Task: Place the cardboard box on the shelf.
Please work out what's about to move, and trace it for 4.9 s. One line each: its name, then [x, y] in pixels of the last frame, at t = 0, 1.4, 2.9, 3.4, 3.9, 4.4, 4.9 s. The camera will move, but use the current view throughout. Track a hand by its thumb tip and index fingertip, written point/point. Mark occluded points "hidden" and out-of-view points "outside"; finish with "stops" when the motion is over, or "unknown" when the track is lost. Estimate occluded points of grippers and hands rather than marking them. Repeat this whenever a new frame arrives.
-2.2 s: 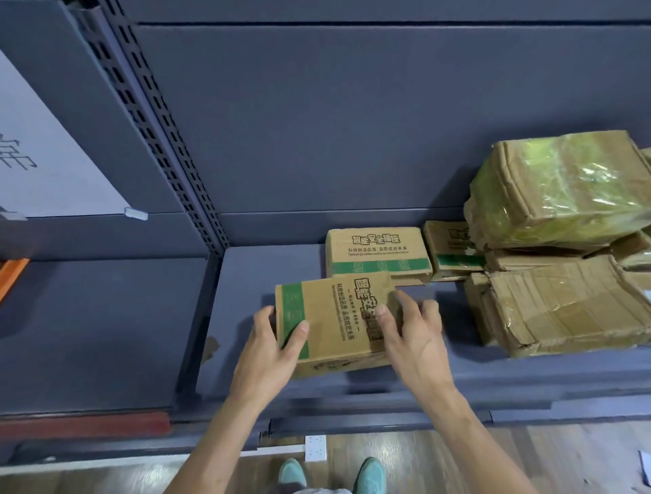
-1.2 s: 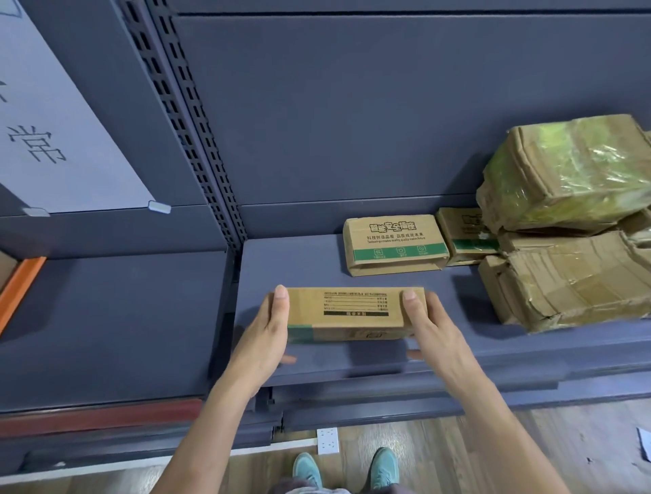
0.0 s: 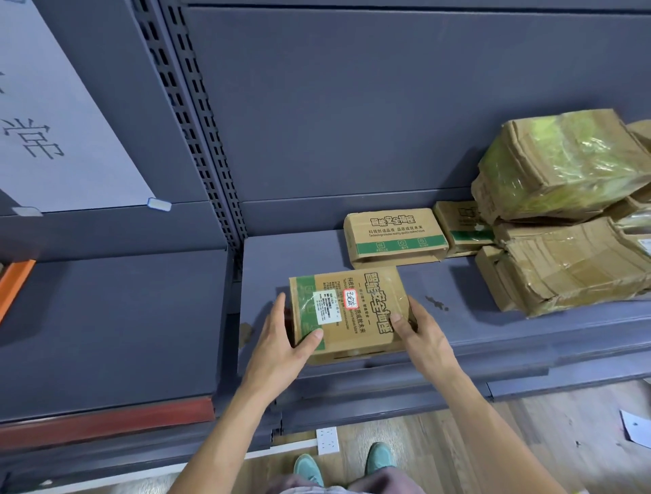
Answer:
flat cardboard box with green end band: [349, 313] [219, 391] outside outside outside outside outside
left hand: [320, 327]/[281, 289] [145, 445]/[116, 444] outside outside outside outside outside
right hand: [395, 311]/[390, 301] [255, 349]/[250, 338] outside outside outside outside outside

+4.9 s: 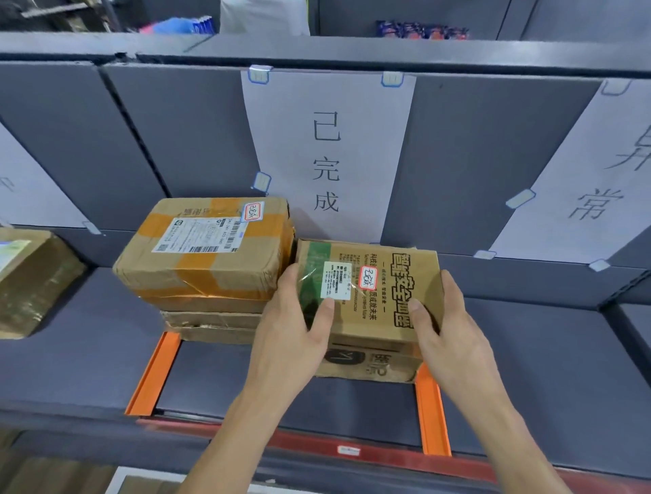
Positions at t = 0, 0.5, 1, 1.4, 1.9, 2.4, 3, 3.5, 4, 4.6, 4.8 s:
flat cardboard box with green end band: [368, 293] [365, 282] [358, 267] [355, 265] [354, 268] [354, 268] [354, 268] hidden hidden hidden hidden
left hand: [330, 297]/[301, 258] [349, 322]/[333, 272] [351, 306]/[340, 258] [356, 299]/[344, 251] [351, 331]/[350, 284] [395, 398]/[406, 352] outside outside outside outside outside
right hand: [414, 303]/[441, 273] [410, 278]/[428, 253] [379, 309]/[413, 242] [381, 310]/[407, 246] [399, 324]/[426, 260] [452, 430]/[484, 376] outside outside outside outside outside

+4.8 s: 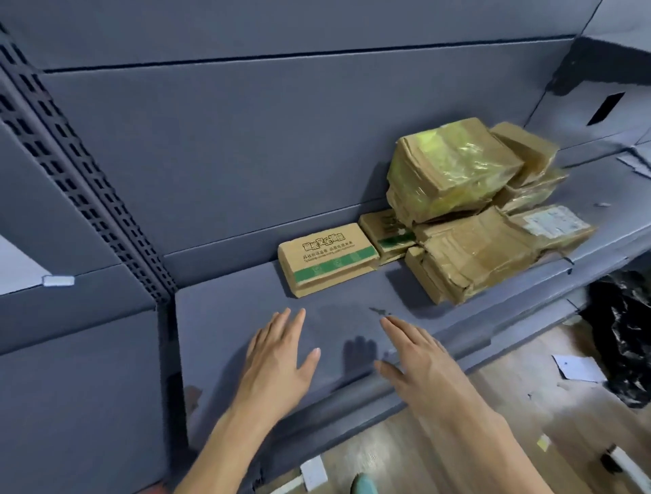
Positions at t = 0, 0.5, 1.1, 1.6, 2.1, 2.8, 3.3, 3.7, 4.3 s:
small cardboard box with long green stripe: [328, 258] [328, 258] [328, 258] [327, 262] [331, 283] [340, 309] [339, 306] [348, 315] [355, 323]
left hand: [314, 340]/[297, 299] [297, 331]/[271, 297] [307, 291]/[279, 268] [303, 269]/[287, 260] [307, 288]/[280, 273] [315, 313]/[289, 285] [317, 309]/[289, 293] [335, 315]/[318, 339] [329, 292]/[302, 268]
right hand: [374, 357]/[381, 310] [364, 321]/[363, 285] [367, 282]/[370, 258] [350, 260]/[358, 248] [357, 256]/[363, 248] [371, 292]/[368, 271] [373, 298]/[368, 285] [358, 279]/[367, 253] [358, 300]/[354, 287]

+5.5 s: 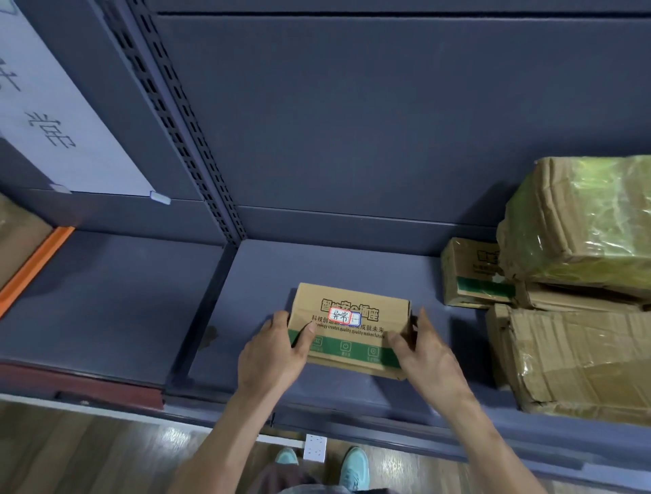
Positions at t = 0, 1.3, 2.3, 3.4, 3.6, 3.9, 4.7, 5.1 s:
small cardboard box with long green stripe: [350, 329] [100, 355] [108, 284] [117, 272] [121, 262] [124, 252] [121, 244] [121, 244]
left hand: [312, 321]/[291, 328] outside [5, 295]/[10, 278] [24, 275]/[14, 243] [32, 266]/[21, 236] [40, 256]/[30, 229] [11, 286]/[7, 248] [47, 319]/[64, 277]
right hand: [392, 333]/[403, 323] [56, 379]/[86, 349] [64, 296]/[103, 275] [77, 292]/[125, 260] [83, 280]/[125, 250] [86, 266]/[125, 239] [81, 289]/[122, 259] [83, 343]/[125, 317]

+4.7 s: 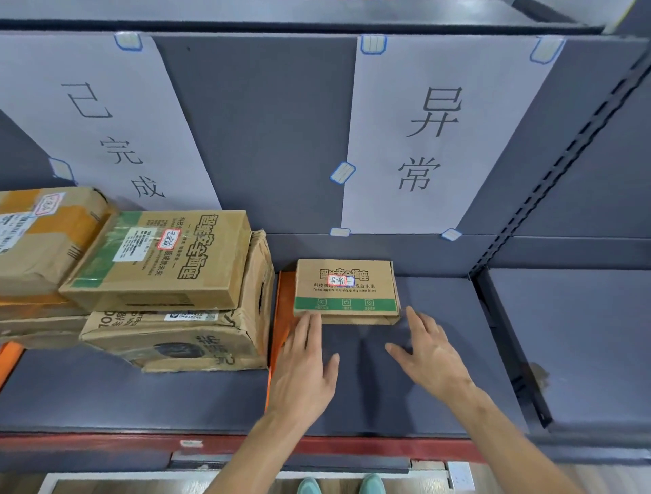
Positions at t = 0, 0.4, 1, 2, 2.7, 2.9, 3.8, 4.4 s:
left hand: [335, 346]/[312, 303] [404, 379]/[394, 329] outside/[647, 408] outside outside outside outside outside
right hand: [388, 340]/[411, 303] [448, 401]/[471, 365] outside outside outside outside outside outside

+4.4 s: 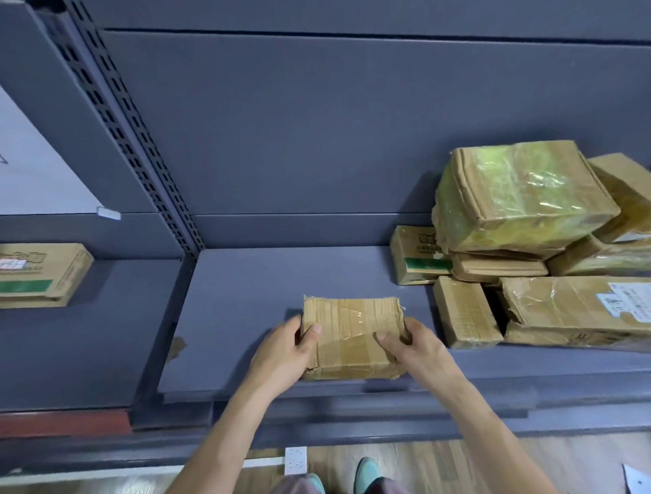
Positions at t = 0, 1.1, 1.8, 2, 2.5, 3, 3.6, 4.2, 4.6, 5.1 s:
worn taped cardboard box with shipping label: [353, 337] [344, 318] [347, 324] [346, 326] [343, 327] [342, 332] [334, 336] [312, 335] [204, 377] outside
left hand: [318, 320]/[319, 323] [313, 326]/[294, 301] [325, 308]/[313, 300] [330, 323]/[313, 324] [321, 303]/[294, 270] [320, 320]/[295, 333] [305, 327]/[310, 318] [277, 345]/[277, 335] [121, 420]/[124, 399] outside
right hand: [379, 331]/[388, 334] [375, 339]/[391, 316] [384, 326]/[408, 310] [363, 315]/[381, 300] [356, 330]/[385, 313] [364, 322]/[390, 294] [370, 331]/[364, 323] [344, 330]/[341, 309] [207, 380]/[201, 367] outside

